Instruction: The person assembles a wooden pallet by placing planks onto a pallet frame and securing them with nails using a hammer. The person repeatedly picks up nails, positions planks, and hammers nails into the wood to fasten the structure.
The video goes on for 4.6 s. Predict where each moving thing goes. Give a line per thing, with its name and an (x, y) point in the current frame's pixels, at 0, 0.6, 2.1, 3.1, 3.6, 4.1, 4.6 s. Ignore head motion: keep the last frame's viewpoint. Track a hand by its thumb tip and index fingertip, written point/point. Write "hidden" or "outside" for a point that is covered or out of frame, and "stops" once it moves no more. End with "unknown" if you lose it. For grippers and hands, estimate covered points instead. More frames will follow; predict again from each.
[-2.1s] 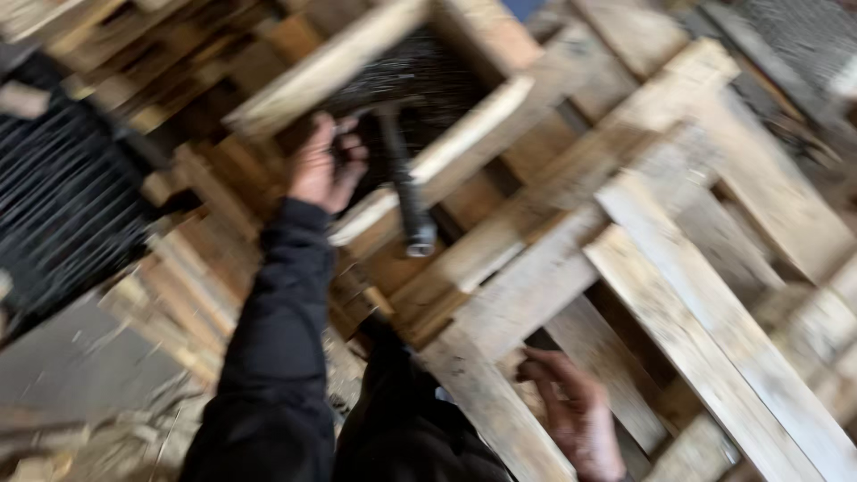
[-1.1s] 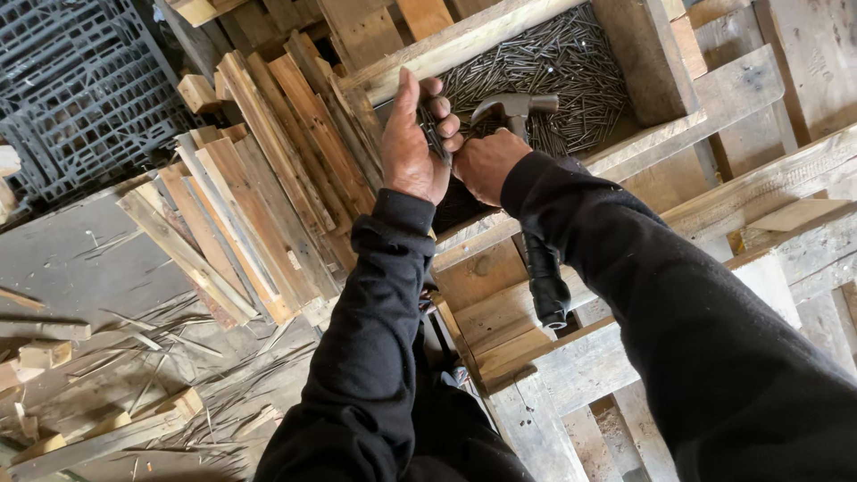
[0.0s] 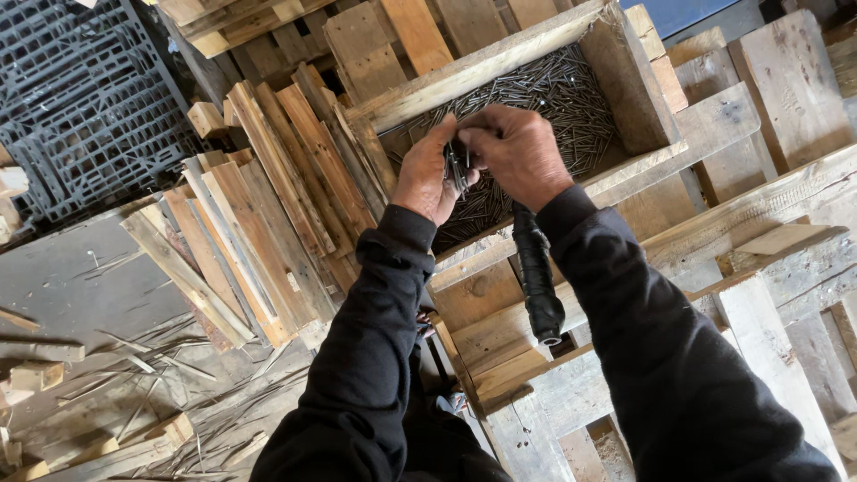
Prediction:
claw hammer with black grip: (528, 230) (528, 230) (634, 316) outside outside outside outside
handful of steel nails: (455, 166) (433, 209) (493, 431) outside outside outside outside
left hand: (444, 117)/(463, 133) (435, 160)/(416, 182) (507, 408)/(513, 411) outside outside outside outside
right hand: (467, 133)/(464, 127) (589, 217)/(574, 202) (608, 466)/(611, 397) outside outside outside outside

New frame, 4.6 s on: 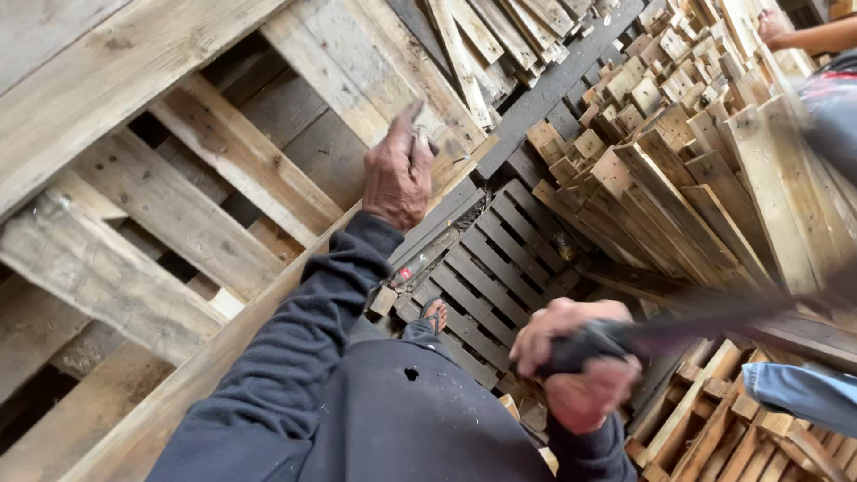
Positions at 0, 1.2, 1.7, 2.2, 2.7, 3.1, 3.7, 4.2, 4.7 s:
claw hammer with black grip: (710, 319) hidden (501, 230) (434, 264) (269, 366) (204, 347) (296, 242) (83, 321) outside
handful of steel nails: (423, 141) (365, 121) (370, 115) (329, 261) outside outside outside outside outside
left hand: (423, 135)/(420, 101) (372, 106)/(376, 116) (388, 91)/(383, 104) (306, 228)/(318, 234) outside outside outside outside outside
right hand: (590, 370)/(536, 343) (821, 403)/(713, 384) (511, 259)/(496, 288) (451, 294)/(448, 314) (319, 390)/(330, 381) (260, 381)/(288, 358) (328, 254)/(366, 259) (103, 343)/(172, 292) outside

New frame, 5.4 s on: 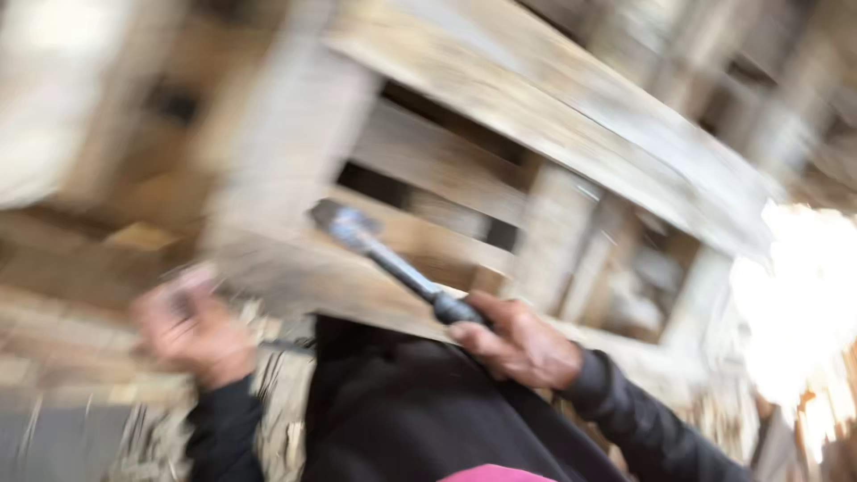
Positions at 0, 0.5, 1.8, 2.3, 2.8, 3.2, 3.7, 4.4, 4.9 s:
claw hammer with black grip: (408, 277) (665, 367) (673, 432) (622, 361) (468, 256) (403, 239) (344, 168) (380, 141) (390, 171)
handful of steel nails: (181, 297) (479, 302) (462, 301) (463, 283) (238, 293) (247, 282) (257, 279) (260, 277) (248, 280)
left hand: (189, 272)/(190, 281) (498, 296)/(482, 295) (482, 294)/(465, 296) (480, 270)/(479, 268) (243, 282)/(256, 277) (257, 260)/(265, 258) (259, 252)/(249, 248) (267, 254)/(246, 247) (252, 257)/(243, 252)
right hand: (461, 331)/(461, 323) (660, 401)/(646, 400) (716, 470)/(721, 453) (653, 405)/(642, 390) (495, 312)/(488, 295) (434, 285)/(445, 281) (369, 168)/(406, 182) (418, 146)/(449, 156) (421, 173)/(455, 185)

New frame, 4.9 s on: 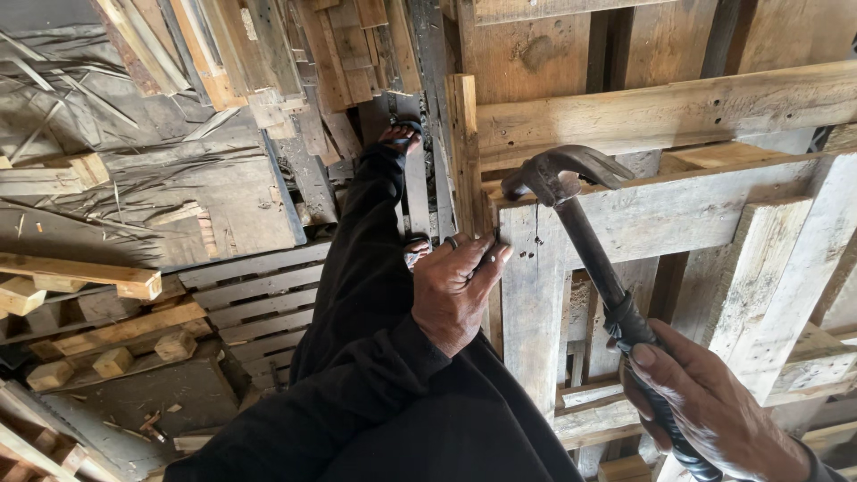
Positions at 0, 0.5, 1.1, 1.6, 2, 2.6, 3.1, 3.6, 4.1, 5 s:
claw hammer with black grip: (611, 295) (550, 334) (520, 324) (622, 362) (603, 345) (553, 318) outside outside (732, 448) (590, 313)
handful of steel nails: (479, 257) (423, 218) (529, 187) (542, 201) (525, 176) (544, 63) (516, 65) (515, 73) (503, 63) (499, 71)
left hand: (509, 254)/(504, 238) (453, 215)/(455, 221) (548, 196)/(556, 179) (556, 211)/(565, 199) (557, 193)/(561, 183) (572, 57)/(542, 72) (536, 64)/(511, 68) (533, 70)/(515, 64) (523, 66)/(500, 60) (513, 66)/(503, 72)
right hand: (648, 348)/(629, 357) (537, 398)/(535, 378) (496, 380)/(497, 367) (577, 409)/(557, 376) (570, 411)/(552, 377) (535, 369)/(519, 365) outside outside outside (565, 384)/(557, 357)

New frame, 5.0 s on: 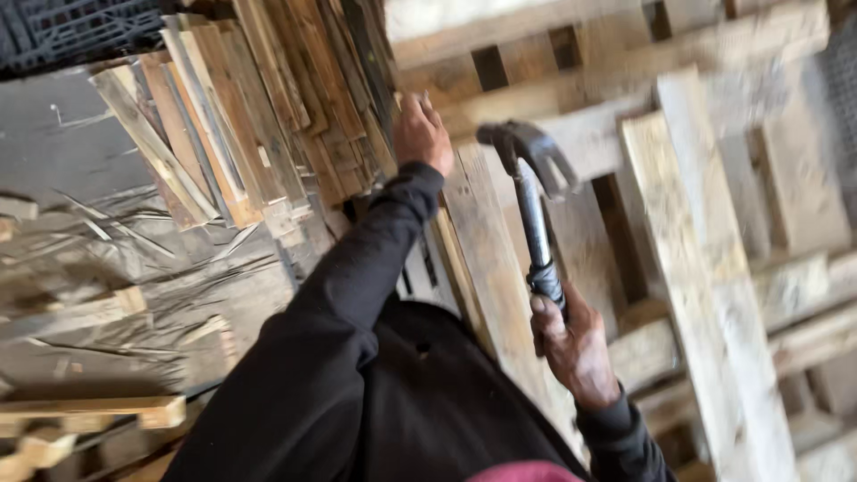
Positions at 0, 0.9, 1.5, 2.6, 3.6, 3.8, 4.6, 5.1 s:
claw hammer with black grip: (537, 241) outside outside (604, 418) (418, 439) (440, 436) outside outside
handful of steel nails: (422, 102) (565, 342) (540, 352) (552, 359) (547, 324) (547, 330) (549, 340) (566, 352)
left hand: (429, 96)/(425, 103) (568, 348)/(556, 341) (545, 365)/(533, 353) (557, 369)/(544, 358) (549, 336)/(535, 323) (549, 344)/(539, 330) (552, 354)/(538, 342) (584, 351)/(568, 350)
right hand: (535, 304)/(531, 299) outside outside (588, 476)/outside outside outside outside outside

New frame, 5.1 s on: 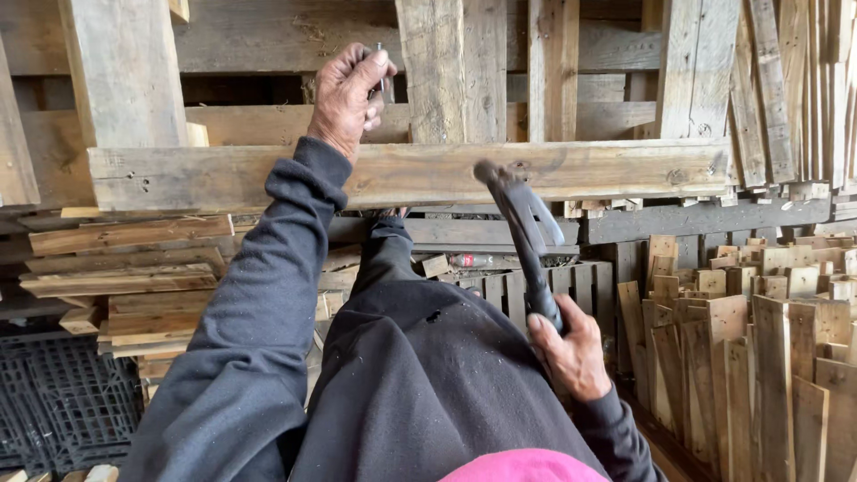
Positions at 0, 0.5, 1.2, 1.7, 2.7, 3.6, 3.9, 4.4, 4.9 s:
claw hammer with black grip: (530, 261) (504, 245) (541, 273) (562, 264) (532, 257) (543, 276) (545, 281) (515, 218) (511, 134)
handful of steel nails: (379, 80) (436, 170) (451, 178) hidden hidden hidden hidden (383, 74) hidden
left hand: (380, 55)/(377, 76) (454, 180)/(457, 163) (462, 187)/(466, 171) (430, 80)/(409, 106) (444, 74)/(419, 86) (446, 86)/(422, 108) (447, 97)/(416, 117) (409, 57)/(407, 82) outside
right hand: (533, 319)/(542, 318) (501, 287)/(503, 293) (513, 323)/(522, 328) (543, 330)/(541, 334) (507, 316)/(515, 325) (732, 315)/(698, 309) (540, 315)/(546, 319) (520, 269)/(532, 266) (571, 163)/(585, 123)

